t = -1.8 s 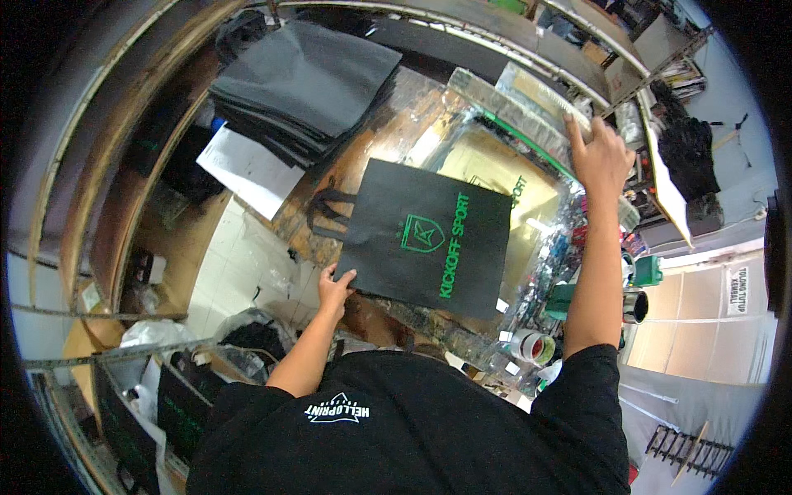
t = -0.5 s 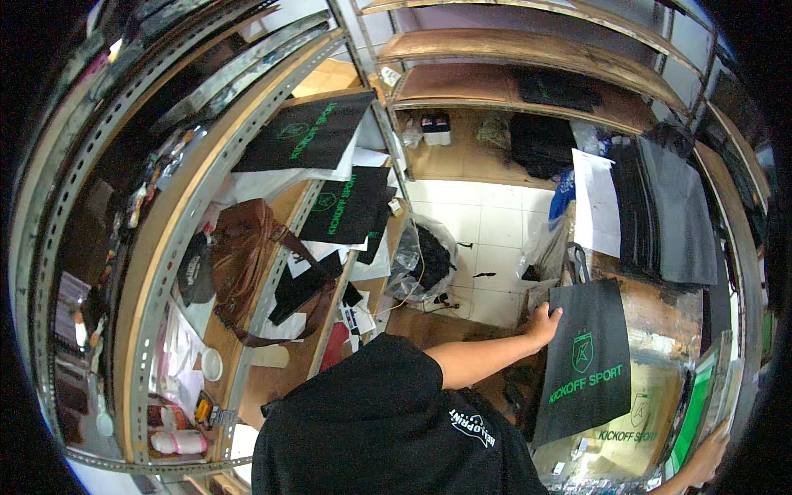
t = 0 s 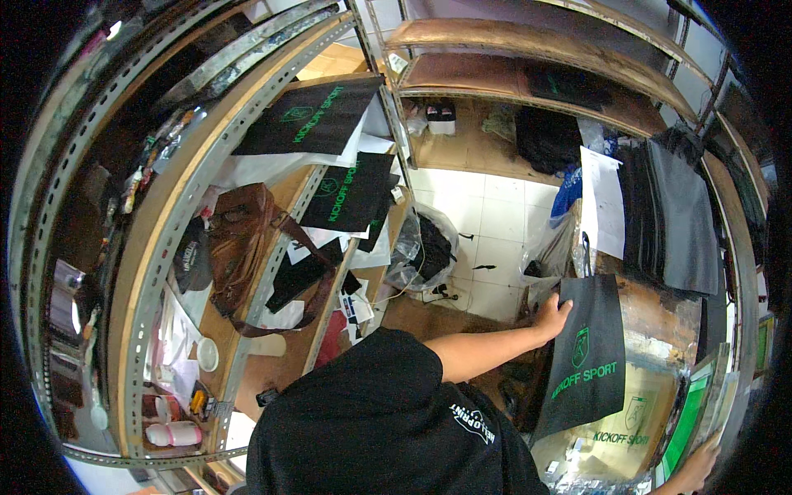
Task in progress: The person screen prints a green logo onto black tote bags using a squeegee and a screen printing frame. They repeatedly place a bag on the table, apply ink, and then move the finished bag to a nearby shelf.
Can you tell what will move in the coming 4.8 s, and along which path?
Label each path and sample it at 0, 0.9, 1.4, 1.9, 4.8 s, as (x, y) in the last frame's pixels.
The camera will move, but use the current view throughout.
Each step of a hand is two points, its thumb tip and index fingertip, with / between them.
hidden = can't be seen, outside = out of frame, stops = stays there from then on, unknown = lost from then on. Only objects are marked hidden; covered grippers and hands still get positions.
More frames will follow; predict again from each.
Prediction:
black tote bag with green logo: (584, 353) (562, 335) (516, 281) (469, 263) (382, 240)
wooden squeegee: hidden (725, 416) (719, 423) (716, 430) hidden
left hand: (568, 300)/(561, 301) (545, 270)/(541, 272) (485, 218)/(485, 220) (438, 228)/(437, 230) (401, 279)/(407, 281)

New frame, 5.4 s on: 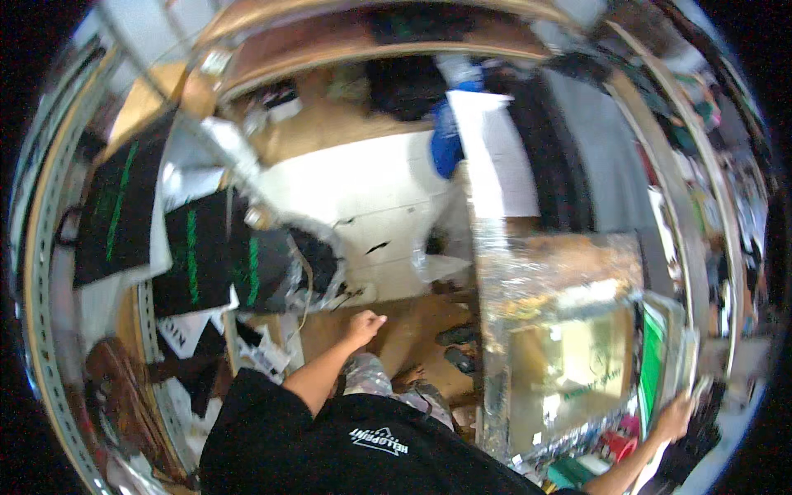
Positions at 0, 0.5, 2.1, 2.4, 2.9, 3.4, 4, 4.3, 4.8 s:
black tote bag: (600, 161) (600, 161) (604, 239) (566, 286) (579, 325) (586, 353) (582, 360) stops
screen printing frame with green mesh: (660, 361) (666, 362) (675, 373) stops
left hand: (385, 318)/(375, 323) (562, 260)/(563, 243) (587, 323)/(590, 322) (559, 362)/(567, 359) (548, 401)/(557, 399) (531, 416)/(560, 396) (522, 419)/(552, 396) unknown
right hand: (682, 397)/(691, 396) (691, 378)/(688, 393) (700, 372)/(694, 388) stops

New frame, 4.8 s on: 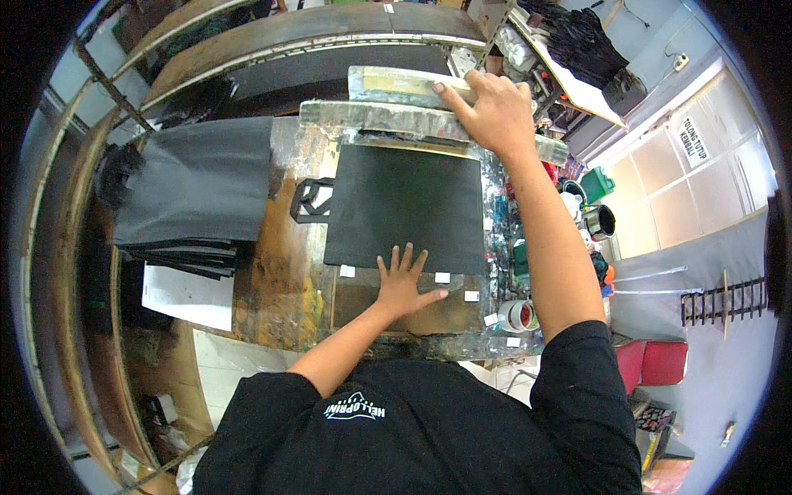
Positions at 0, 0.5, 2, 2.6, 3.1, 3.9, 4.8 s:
black tote bag: (406, 208) (309, 198) stops
wooden squeegee: (427, 89) (413, 216) (408, 165) (407, 137) (406, 150) (404, 154) (404, 247)
screen printing frame with green mesh: (427, 125) (412, 188) (404, 215) (403, 219) (407, 206) stops
left hand: (440, 292)/(421, 252) (307, 241)/(344, 240) (325, 274)/(341, 281) (323, 271)/(347, 306) (381, 163)/(364, 149) (372, 161)/(368, 149) (380, 257)/(361, 243)
right hand: (438, 91)/(473, 93) (426, 233)/(431, 193) (423, 171)/(419, 158) (422, 147)/(422, 123) (419, 152)/(415, 144) (441, 167)/(440, 155) (446, 257)/(443, 244)

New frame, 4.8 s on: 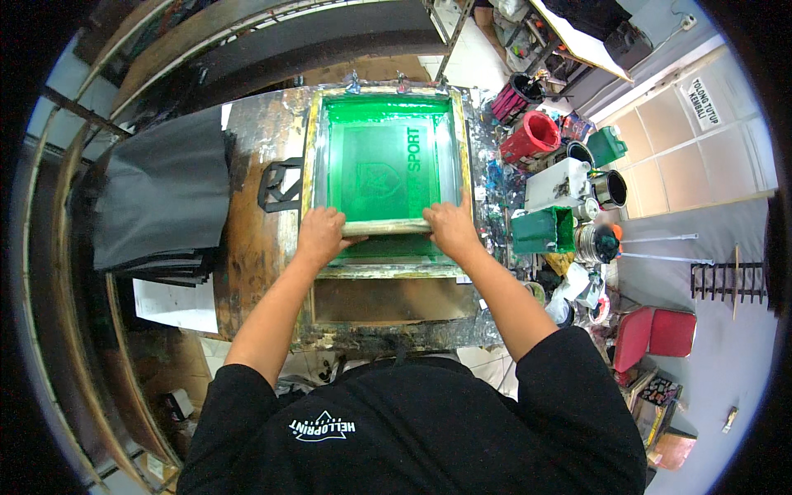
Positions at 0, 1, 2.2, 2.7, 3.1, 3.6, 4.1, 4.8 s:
black tote bag: (280, 184) (280, 184) (280, 184) (280, 184) (389, 184) (390, 177) (357, 258) (360, 266)
wooden squeegee: (386, 228) (379, 258) (372, 180) (375, 52) (378, 33) (378, 25) (373, 26) (369, 20)
screen printing frame with green mesh: (387, 181) (387, 181) (387, 149) (386, 102) (392, 91) (396, 77) (400, 74) (391, 66)
left hand: (359, 241)/(337, 228) (348, 276)/(334, 240) (299, 219)/(273, 193) (300, 215)/(268, 202) (325, 243)/(295, 228) (331, 194)/(319, 187) (289, 312)/(283, 305) (292, 326)/(282, 322)
right hand: (435, 235)/(431, 220) (401, 270)/(389, 251) (401, 188)/(401, 150) (363, 53)/(414, 36) (367, 32)/(418, 14) (374, 29)/(426, 17) (380, 32)/(430, 13) (381, 27)/outside

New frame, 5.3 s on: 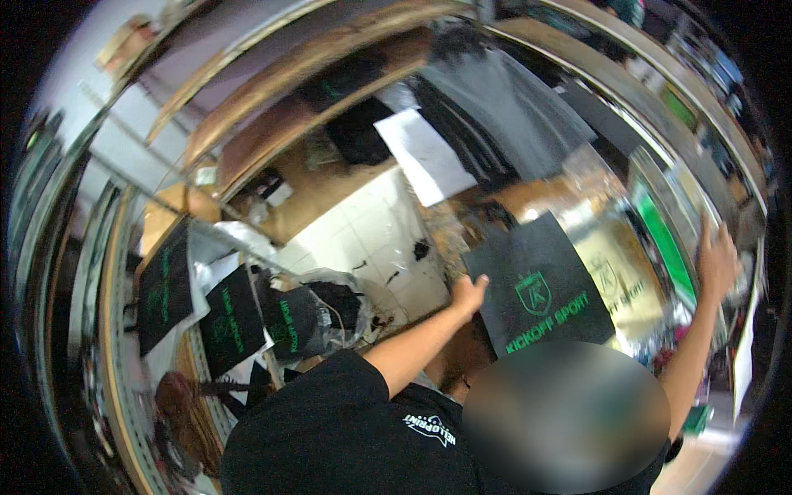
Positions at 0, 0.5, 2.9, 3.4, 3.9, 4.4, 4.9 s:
black tote bag: (540, 291) (507, 293) (297, 293) (300, 297) (332, 284) (355, 278) (335, 268)
left hand: (485, 276)/(474, 285) (465, 276)/(456, 287) (337, 219)/(339, 222) (333, 226)/(336, 235) (350, 234)/(352, 245) (323, 227)/(327, 231) (302, 193)/(306, 196)

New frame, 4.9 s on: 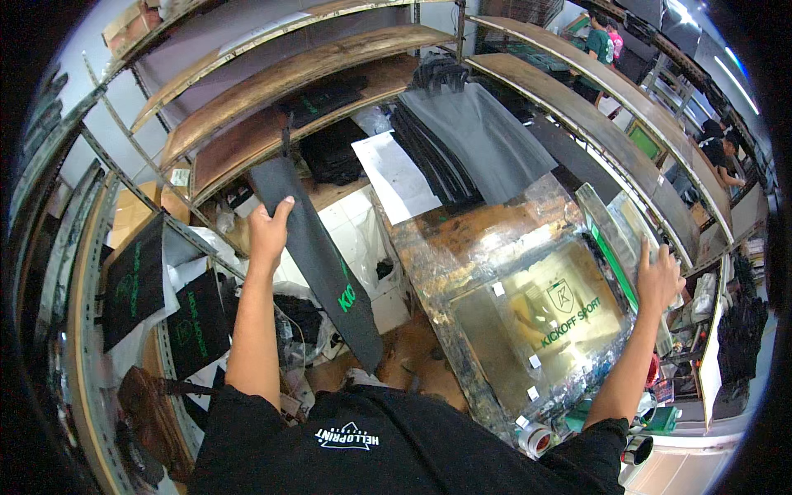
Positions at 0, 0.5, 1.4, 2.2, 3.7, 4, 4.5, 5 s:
black tote bag: (322, 262) (332, 232) (380, 222) (388, 225) (396, 210) stops
wooden squeegee: (641, 235) (638, 236) (654, 265) (665, 270) (658, 264) (659, 262) (653, 262) (657, 271)
left hand: (288, 197)/(290, 201) (305, 136)/(307, 138) (323, 200)/(327, 203) (336, 202)/(336, 211) (422, 193)/(417, 181) (421, 195)/(418, 182) (429, 193)/(425, 180) (433, 192)/(431, 180)
right hand: (645, 244)/(663, 251) (645, 240)/(661, 250) (663, 271)/(676, 276) (674, 278)/(683, 284) (669, 270)/(677, 277) (670, 270)/(678, 277) (667, 269)/(675, 275) (669, 279)/(677, 286)

